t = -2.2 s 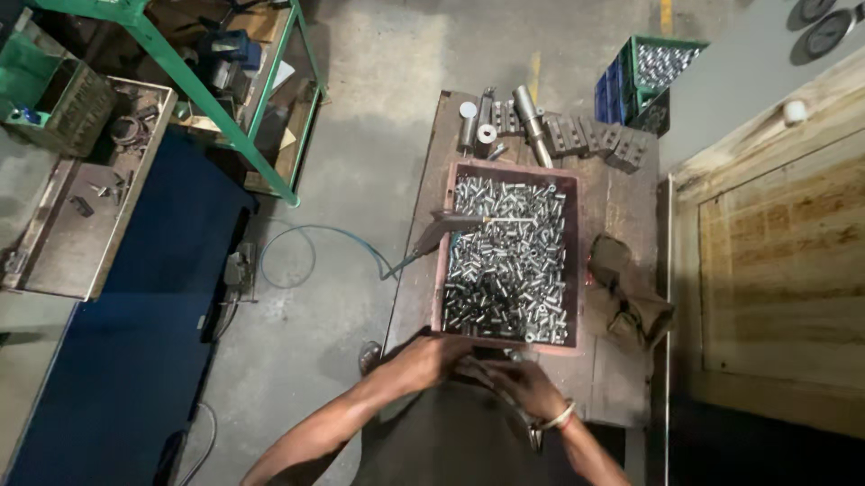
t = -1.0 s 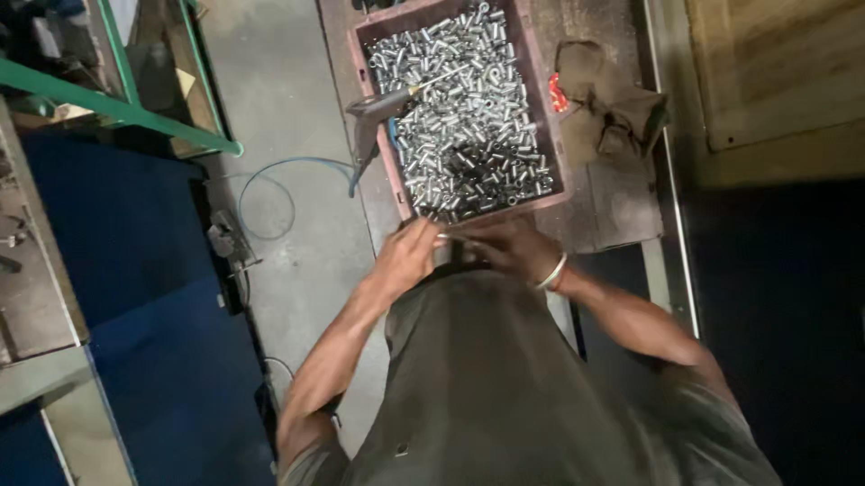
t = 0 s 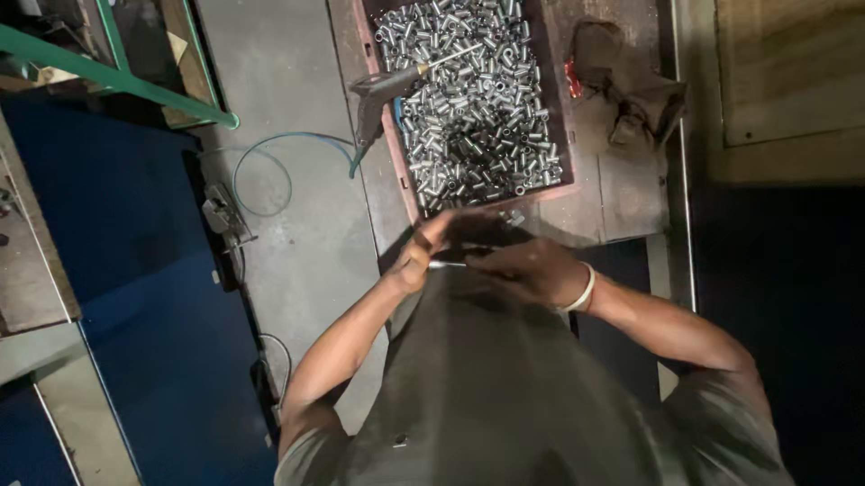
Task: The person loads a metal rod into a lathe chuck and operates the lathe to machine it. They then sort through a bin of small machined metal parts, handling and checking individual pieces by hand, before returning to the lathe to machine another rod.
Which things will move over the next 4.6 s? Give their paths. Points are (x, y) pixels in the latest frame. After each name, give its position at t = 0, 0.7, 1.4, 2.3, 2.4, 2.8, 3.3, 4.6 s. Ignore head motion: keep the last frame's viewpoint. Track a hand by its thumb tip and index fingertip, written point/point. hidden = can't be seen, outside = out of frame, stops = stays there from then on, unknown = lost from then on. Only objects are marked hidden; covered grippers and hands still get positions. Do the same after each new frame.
slim steel plug gauge: (470, 267) (475, 271) (488, 271) (515, 281) (515, 282) (575, 299) hidden hidden
dark flat snap gauge: (514, 219) (514, 219) (514, 219) (514, 219) (514, 219) hidden hidden (503, 256)
small steel bushing: (434, 265) (443, 267) hidden (437, 260) (439, 259) (416, 251) (447, 252) (436, 228)
left hand: (414, 256)/(482, 216) (428, 256)/(480, 205) (459, 285)/(445, 273) (421, 257)/(440, 242) (419, 257)/(441, 243) (396, 250)/(410, 238) (449, 257)/(454, 238) (435, 241)/(427, 214)
right hand: (490, 281)/(471, 264) (480, 284)/(467, 267) (507, 284)/(489, 260) (509, 292)/(510, 277) (505, 294)/(506, 277) (584, 298)/(575, 277) (520, 231)/(508, 214) (503, 265)/(506, 242)

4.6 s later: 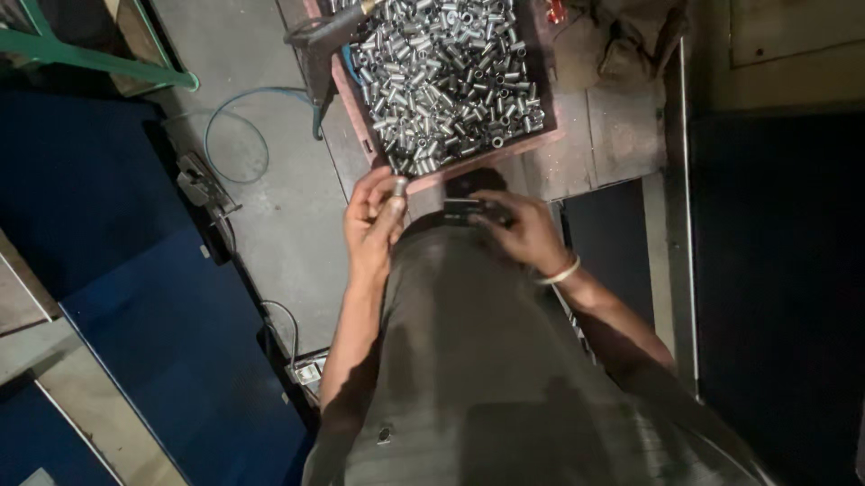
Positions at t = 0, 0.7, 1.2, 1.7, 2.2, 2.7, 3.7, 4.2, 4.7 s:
slim steel plug gauge: hidden hidden hidden hidden (485, 185) (488, 184) (431, 207) (445, 211) (449, 223)
dark flat snap gauge: (473, 212) (469, 192) (470, 192) (469, 191) (464, 199) stops
small steel bushing: (400, 188) (421, 257) (430, 252) (391, 169) hidden hidden hidden hidden hidden
small steel bushing: hidden (372, 218) (372, 218) (372, 218) (381, 217) (336, 242) (393, 192) (410, 200) (417, 212)
left hand: (400, 202)/(390, 174) (433, 270)/(419, 252) (431, 260)/(420, 247) (385, 180)/(379, 161) (394, 226)/(383, 207) (343, 241)/(347, 222) (401, 196)/(398, 179) (413, 203)/(408, 185) (414, 203)/(413, 196)
right hand: (477, 220)/(479, 196) (473, 182)/(471, 173) (473, 179)/(474, 171) (476, 179)/(478, 170) (495, 197)/(492, 179) (494, 198)/(491, 174) (444, 220)/(436, 196) (449, 221)/(443, 204) (455, 231)/(451, 218)

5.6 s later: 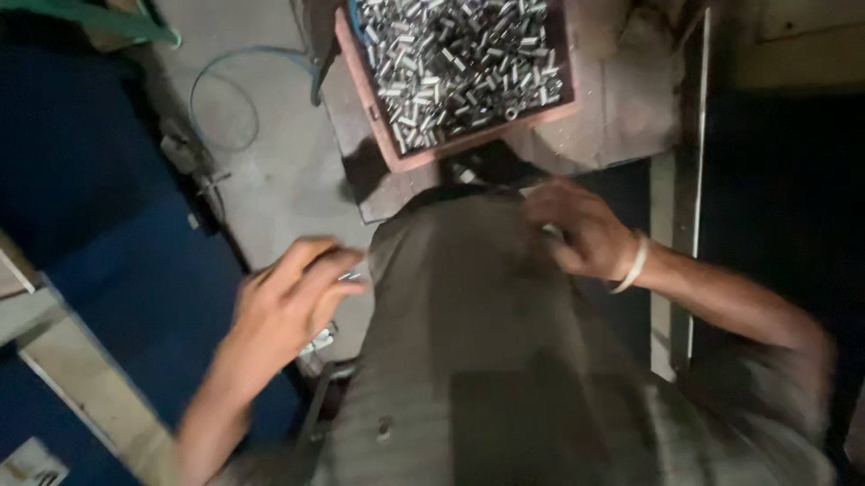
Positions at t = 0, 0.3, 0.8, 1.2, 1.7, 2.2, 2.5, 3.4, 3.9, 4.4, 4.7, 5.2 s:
slim steel plug gauge: (547, 228) (502, 247) (491, 246) (492, 247) hidden hidden hidden hidden (512, 148) stops
dark flat snap gauge: (466, 174) hidden hidden hidden hidden (476, 176) (468, 201) (480, 166) stops
small steel bushing: (350, 275) (413, 225) (418, 220) (439, 225) (395, 194) (421, 190) (435, 203) (412, 212) (433, 224) stops
left hand: (359, 282)/(354, 256) (406, 224)/(406, 204) (415, 221)/(409, 203) (429, 223)/(441, 203) (403, 196)/(399, 181) (427, 201)/(418, 173) (438, 219)/(427, 182) (421, 225)/(407, 195) (443, 235)/(429, 219) stops
right hand: (538, 231)/(529, 224) (493, 258)/(496, 245) (487, 258)/(483, 241) (509, 265)/(495, 244) (509, 214)/(492, 197) (496, 183)/(493, 166) (495, 212)/(475, 181) (475, 172)/(476, 150) (448, 223)/(449, 208) (451, 225)/(455, 211) (454, 226)/(461, 212) (445, 221)/(448, 211)

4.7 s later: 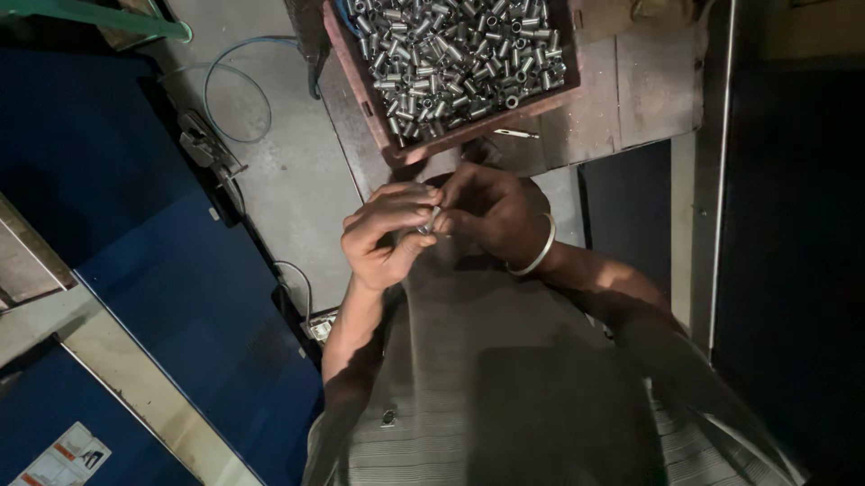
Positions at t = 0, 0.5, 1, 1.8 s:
small steel bushing: (430, 220) (426, 221) (434, 207) (393, 262)
left hand: (439, 233)/(423, 216) (437, 232)/(423, 211) (432, 220)/(423, 202) (351, 254)/(375, 252)
right hand: (447, 221)/(455, 206) (439, 216)/(443, 205) (445, 213)/(456, 192) (405, 267)/(398, 250)

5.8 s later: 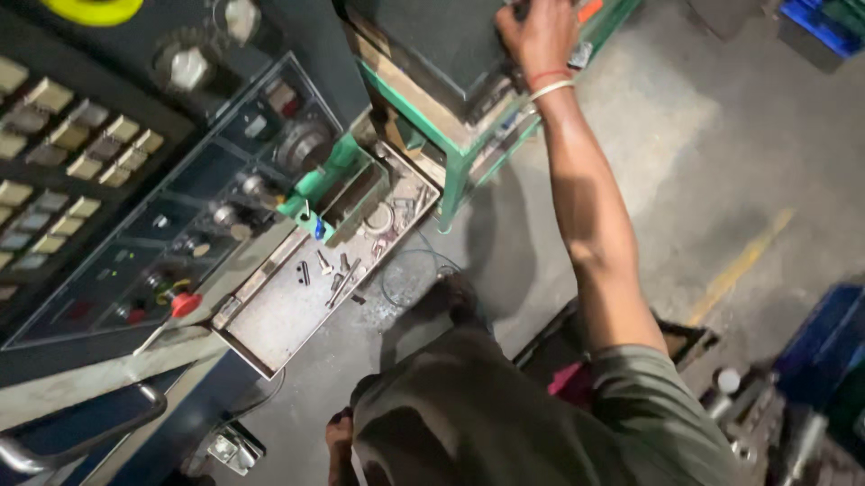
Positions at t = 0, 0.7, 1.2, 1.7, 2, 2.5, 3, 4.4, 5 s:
left hand: (354, 390)/(357, 388) (366, 439)/(362, 442) (378, 453)/(372, 463) (367, 451)/(364, 458) (374, 453)/(378, 449) (367, 442)/(370, 438) (361, 451)/(361, 448) (366, 444)/(365, 444) (366, 440)/(365, 442)
right hand: (504, 3)/outside outside outside outside outside outside outside outside outside

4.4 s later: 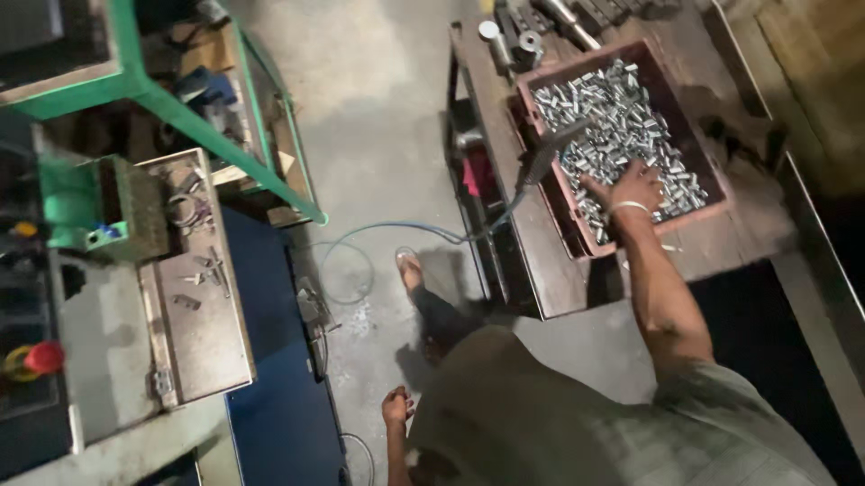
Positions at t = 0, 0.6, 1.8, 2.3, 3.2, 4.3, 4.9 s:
right hand: (580, 179)/(637, 157) (601, 172)/(631, 160) (627, 160)/(639, 155) (635, 178)/(643, 173) (643, 184)/(650, 174) (644, 180)/(669, 165) (649, 179)/(660, 174)

